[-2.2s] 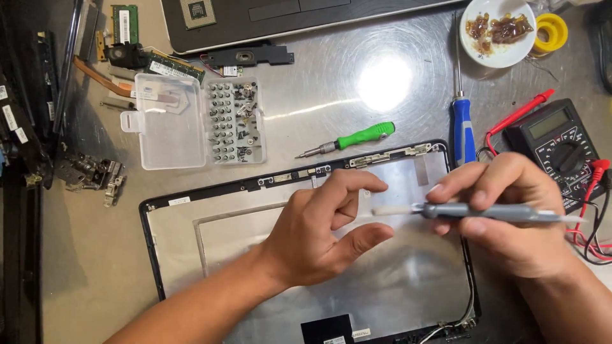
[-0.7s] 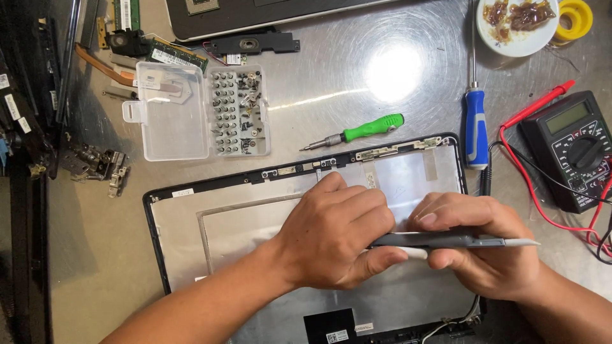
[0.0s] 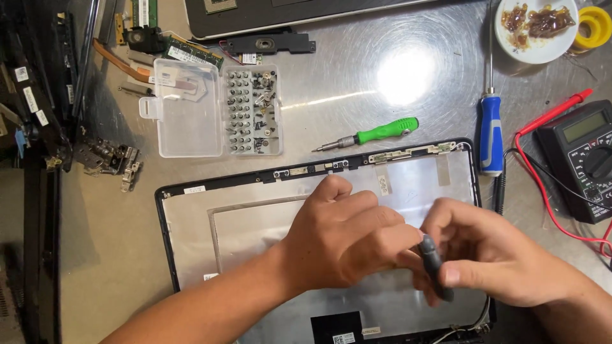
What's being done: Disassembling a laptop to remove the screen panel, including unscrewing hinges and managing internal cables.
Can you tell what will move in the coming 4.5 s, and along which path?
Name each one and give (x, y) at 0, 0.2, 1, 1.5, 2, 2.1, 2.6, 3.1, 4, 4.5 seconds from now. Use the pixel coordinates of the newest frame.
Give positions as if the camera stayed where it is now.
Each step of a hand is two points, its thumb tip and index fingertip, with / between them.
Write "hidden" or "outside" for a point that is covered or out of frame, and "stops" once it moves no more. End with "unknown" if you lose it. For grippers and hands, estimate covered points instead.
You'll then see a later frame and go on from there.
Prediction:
gray pen-shaped tool: (435, 268) (473, 184) (462, 159) (454, 143) stops
green screwdriver: (373, 135) (373, 135) (373, 135) (414, 41) (313, 113) (313, 105) (317, 120) (301, 134) (306, 115) (295, 133)
left hand: (424, 252)/(410, 234) (428, 250)/(408, 232) (405, 274)/(405, 236) (406, 268)/(411, 231) (403, 268)/(413, 230) (402, 266)/(412, 231) (397, 269)/(407, 234) (399, 266)/(409, 226) (398, 270)/(414, 230) (401, 266)/(414, 225)
right hand: (443, 274)/(436, 257) (472, 184)/(493, 146) (418, 140)/(405, 116) (412, 43)/(431, 17) (323, 122)/(323, 106) (315, 110)/(308, 93) (317, 129)/(325, 108) (316, 140)/(302, 126) (316, 122)/(310, 106) (310, 134)/(305, 113)

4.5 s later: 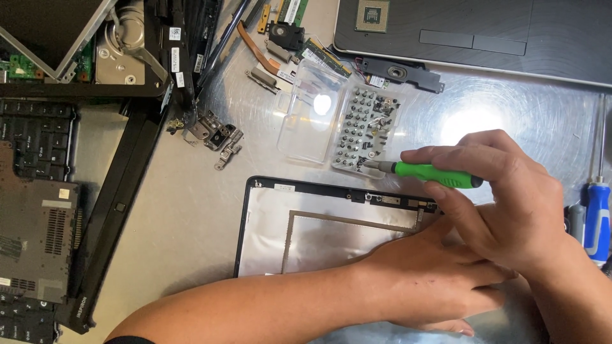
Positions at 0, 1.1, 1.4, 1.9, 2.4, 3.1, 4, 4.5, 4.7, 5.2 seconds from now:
green screwdriver: (421, 172) (424, 171) (423, 171) (467, 165) (572, 143) (560, 145) outside (505, 146) (494, 158) (528, 191)
small black screws: hidden hidden hidden (382, 164) (439, 152) hidden hidden hidden hidden hidden
left hand: (467, 330)/(495, 294) (466, 331)/(504, 290) (466, 331)/(494, 290) (469, 332)/(474, 313) outside (408, 150)/(392, 155) (389, 164)/(367, 169) (425, 328)/(366, 319) (266, 303)/(289, 268) outside/(232, 316)
right hand: (433, 177)/(441, 158) (432, 180)/(422, 162) (432, 180)/(436, 158) (475, 169)/(470, 151) (602, 155)/outside (598, 158)/outside outside (499, 161)/(501, 140) (483, 173)/(476, 148) outside

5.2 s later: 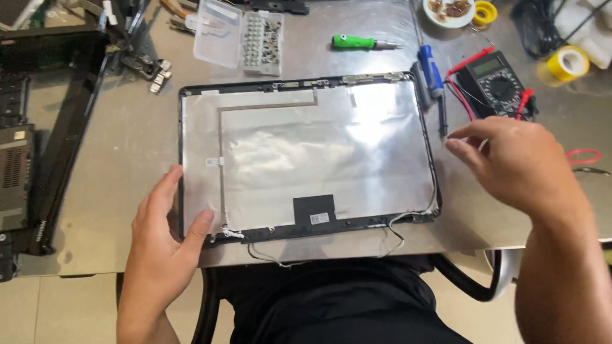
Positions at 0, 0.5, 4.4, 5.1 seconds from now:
foil-lined laptop screen cover: (308, 158) (292, 169) (370, 181) (365, 186)
black and white antenna wires: (411, 214) (411, 214) (258, 99) (275, 103)
left hand: (206, 213)/(178, 172) (181, 199)/(156, 159) unknown
right hand: (450, 145)/(453, 145) (433, 187)/(432, 169) (259, 113)/(248, 93) (294, 105)/(300, 101)

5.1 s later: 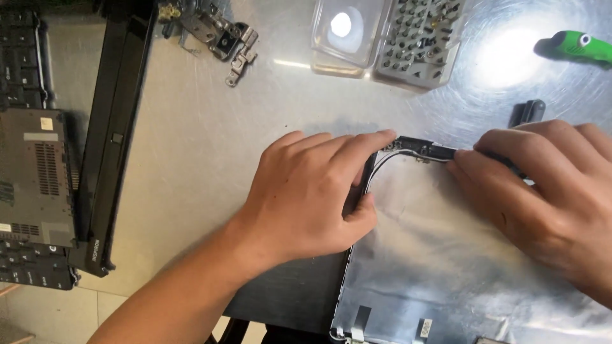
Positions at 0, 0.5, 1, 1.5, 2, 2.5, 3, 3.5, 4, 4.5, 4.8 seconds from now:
foil-lined laptop screen cover: (497, 272) (491, 269) (506, 280) (508, 288) (513, 293) (522, 296) (517, 286) (525, 286) (524, 287) (527, 285) (533, 287)
black and white antenna wires: (426, 156) (439, 163) (438, 169) (424, 163) (419, 165) (419, 166) (414, 163) (409, 165) (416, 167) (428, 169) (439, 172)
left hand: (365, 195)/(392, 136) (348, 175)/(385, 148) (356, 167)/(389, 147) (357, 171)/(391, 149) (374, 179)/(389, 152) (376, 178)/(390, 149) (359, 169)/(385, 147) (358, 166)/(375, 152) (364, 168)/(379, 151) (366, 173)/(385, 151) (414, 172)/(411, 144)
right hand: (455, 165)/(467, 160) (457, 170)/(483, 159) (451, 180)/(473, 176) (437, 171)/(457, 176) (436, 160)/(457, 177) (435, 167)/(447, 174) (431, 172)/(441, 173) (430, 167)/(435, 172) (441, 166)/(456, 169) (462, 172)/(476, 171) (465, 178)/(479, 177)

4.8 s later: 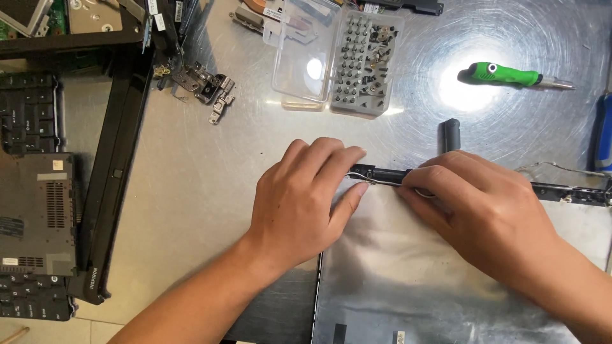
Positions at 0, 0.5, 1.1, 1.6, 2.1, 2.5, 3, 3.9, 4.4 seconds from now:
black and white antenna wires: (382, 183) (397, 188) (399, 191) (395, 187) (389, 190) (389, 188) (385, 191) (391, 185) (392, 180)
left hand: (360, 184)/(354, 161) (363, 181)/(355, 172) (370, 187)/(373, 184) (373, 189)/(371, 174) (367, 190)/(380, 160) (366, 194)/(383, 160) (346, 184)/(382, 153) (340, 184)/(379, 155) (369, 186)/(384, 161)
right hand: (404, 186)/(414, 184) (424, 192)/(432, 181) (419, 190)/(416, 181) (415, 189)/(420, 178) (413, 191)/(417, 183) (414, 189)/(422, 187) (419, 195)/(415, 196) (417, 179)/(425, 185) (415, 174)/(423, 175)

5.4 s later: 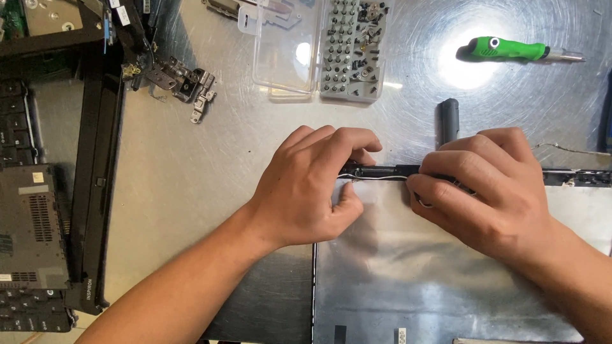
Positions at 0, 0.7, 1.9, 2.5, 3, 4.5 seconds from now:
foil-lined laptop screen cover: (464, 268) (464, 268) (471, 273) (474, 288) (478, 285) (470, 283)
black and white antenna wires: (387, 178) (401, 180) (404, 174) (396, 179) (390, 173) (397, 176)
left hand: (343, 192)/(372, 150) (363, 180)/(385, 183) (367, 164)/(381, 187) (359, 169)/(363, 193) (377, 173)/(372, 185) (369, 174)/(370, 182)
right hand: (411, 174)/(420, 183) (404, 182)/(420, 187) (416, 178)/(422, 166) (421, 164)/(408, 160) (409, 164)/(394, 163) (412, 169)/(408, 165)

